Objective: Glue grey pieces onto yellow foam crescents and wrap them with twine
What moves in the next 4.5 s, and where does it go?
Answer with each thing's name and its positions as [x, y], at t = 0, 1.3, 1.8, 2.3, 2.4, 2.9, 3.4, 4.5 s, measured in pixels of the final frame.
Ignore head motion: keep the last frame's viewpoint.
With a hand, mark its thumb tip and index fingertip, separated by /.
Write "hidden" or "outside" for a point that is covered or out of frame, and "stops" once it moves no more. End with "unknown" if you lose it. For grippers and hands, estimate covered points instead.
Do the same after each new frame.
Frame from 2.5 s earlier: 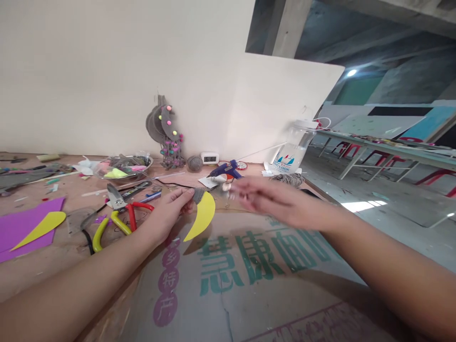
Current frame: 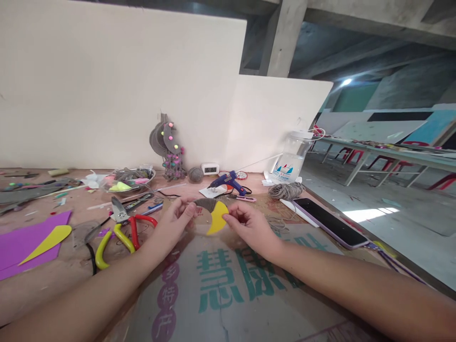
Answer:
yellow foam crescent partly wrapped in grey twine: [217, 214] [214, 230] [216, 226] [216, 220] [216, 218] [212, 210] [210, 212] [209, 215]
blue hot glue gun: [227, 181] [227, 181] [227, 181] [226, 181] [226, 180] [247, 175] [246, 223] [240, 229]
pink utility knife: [244, 199] [238, 196] [136, 208] stops
left hand: [195, 203]/[197, 210] [201, 215]/[196, 229] [201, 214]/[196, 229] [201, 209]/[197, 226] [201, 209]/[196, 227] [198, 206]/[194, 223] [198, 209]/[193, 224] [198, 213]/[192, 225]
right hand: [225, 217]/[226, 219] [238, 202]/[231, 199] [217, 191]/[216, 192] [229, 191]/[232, 183] [227, 191]/[232, 185] [240, 184]/[239, 187] [238, 232]/[241, 231] [231, 239]/[241, 237]

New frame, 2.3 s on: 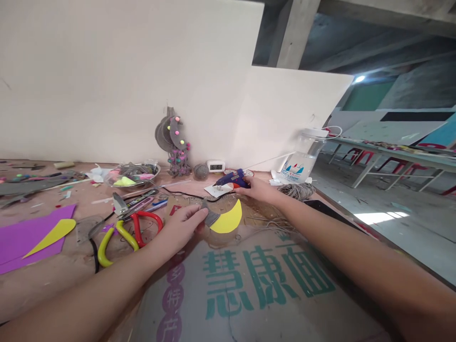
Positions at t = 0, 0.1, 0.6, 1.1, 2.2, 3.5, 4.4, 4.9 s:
yellow foam crescent partly wrapped in grey twine: [224, 219] [225, 218] [220, 209] [218, 211] [217, 214] stops
blue hot glue gun: [234, 179] [233, 178] [258, 174] [258, 225] [250, 231] [250, 231] [252, 228] [253, 225]
right hand: [236, 190]/[239, 182] [234, 189]/[239, 183] [250, 183]/[248, 186] [249, 234]/[250, 233] [241, 241]/[250, 239] [242, 240]/[248, 236] [244, 237]/[243, 227] [245, 234]/[248, 230]

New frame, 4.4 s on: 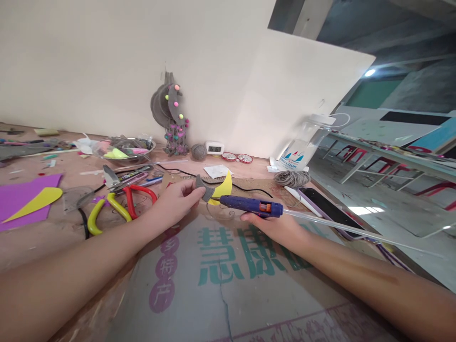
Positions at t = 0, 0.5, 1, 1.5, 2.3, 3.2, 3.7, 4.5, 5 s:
yellow foam crescent partly wrapped in grey twine: [217, 192] [216, 194] [216, 195] [216, 197] [221, 194] [216, 186] [213, 183] [216, 207] [224, 199]
blue hot glue gun: [251, 206] [252, 204] [253, 201] [253, 199] [269, 155] [235, 159] stops
strand of grey twine: [214, 213] [214, 213] [214, 213] [214, 213] [214, 213] [210, 205] [207, 201] [213, 191] [225, 180]
left hand: [205, 189]/[196, 200] [204, 189]/[195, 201] [204, 190]/[194, 201] [205, 191]/[195, 202] [207, 189]/[196, 202] [203, 182]/[196, 197] [201, 180]/[194, 194] [207, 187]/[211, 192] [216, 201]/[215, 190]
right hand: [241, 215]/[240, 206] [242, 212]/[245, 209] [243, 208]/[245, 207] [244, 207]/[246, 207] [263, 161]/[254, 168] [252, 154]/[246, 159] [210, 212]/[207, 215] [220, 185]/[215, 190] [227, 179]/[226, 186]

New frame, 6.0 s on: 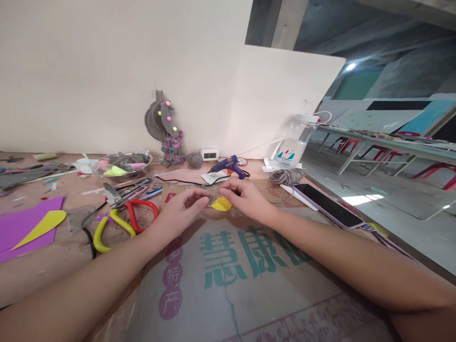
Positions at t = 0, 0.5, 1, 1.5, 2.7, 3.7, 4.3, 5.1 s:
strand of grey twine: [217, 191] [218, 194] [217, 194] [217, 195] [220, 192] [224, 186] [227, 181] [239, 168]
left hand: [209, 200]/[210, 196] [201, 198]/[204, 195] [201, 199]/[205, 196] [204, 201]/[209, 199] [211, 208]/[212, 204] [203, 198]/[202, 182] stops
right hand: [220, 191]/[221, 196] [220, 195]/[219, 196] [220, 194]/[218, 195] [220, 193]/[220, 196] [224, 191]/[222, 195] [227, 186]/[226, 189] [234, 177]/[231, 180] [259, 160]/[255, 159]

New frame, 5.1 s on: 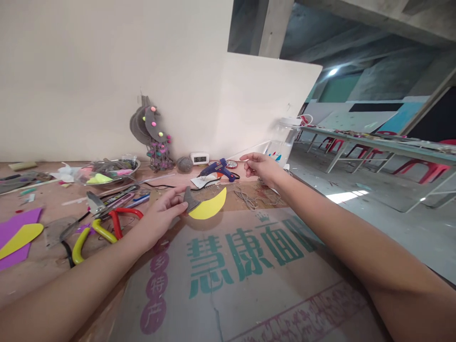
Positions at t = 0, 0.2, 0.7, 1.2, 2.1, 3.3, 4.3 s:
yellow foam crescent partly wrapped in grey twine: [204, 207] [205, 209] [207, 226] [208, 226] [208, 226] [201, 212] [200, 215]
strand of grey twine: [227, 171] [227, 174] [218, 201] [220, 200] [223, 191] [206, 203] [205, 206]
left hand: [190, 201]/[190, 186] [192, 203]/[192, 189] [194, 213]/[200, 197] [195, 213]/[200, 197] [196, 212]/[200, 197] [192, 204]/[192, 193] [193, 204]/[193, 211]
right hand: [246, 163]/[241, 161] [243, 164]/[241, 167] [229, 192]/[224, 190] [229, 186]/[229, 190] [230, 182]/[228, 184] [206, 205]/[206, 207] [207, 206]/[209, 209]

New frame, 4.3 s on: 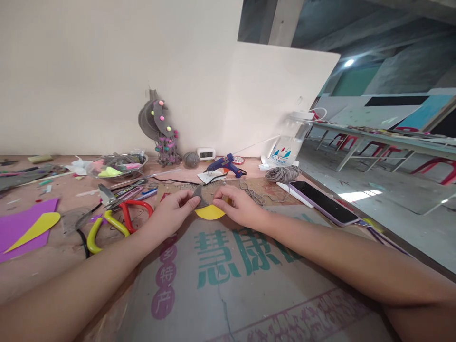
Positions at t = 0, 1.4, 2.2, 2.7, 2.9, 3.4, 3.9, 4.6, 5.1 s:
yellow foam crescent partly wrapped in grey twine: [207, 210] [218, 204] [208, 209] [211, 219] [212, 216] stops
strand of grey twine: [212, 201] [214, 201] [210, 206] [212, 214] [213, 213] [228, 203] [231, 197] [231, 198] [230, 202]
left hand: [201, 198]/[201, 205] [203, 201]/[205, 194] [199, 193]/[199, 197] [204, 202]/[201, 206] [204, 202]/[202, 206] [204, 200]/[201, 206] [204, 199]/[200, 206] [201, 197]/[198, 210] [201, 197]/[198, 210]
right hand: [214, 200]/[216, 204] [217, 190]/[207, 201] [213, 197]/[216, 204] [211, 202]/[211, 201] [214, 197]/[216, 206] [232, 173]/[230, 180] [267, 147]/[266, 151] [248, 168]/[249, 170] [230, 171]/[230, 163]

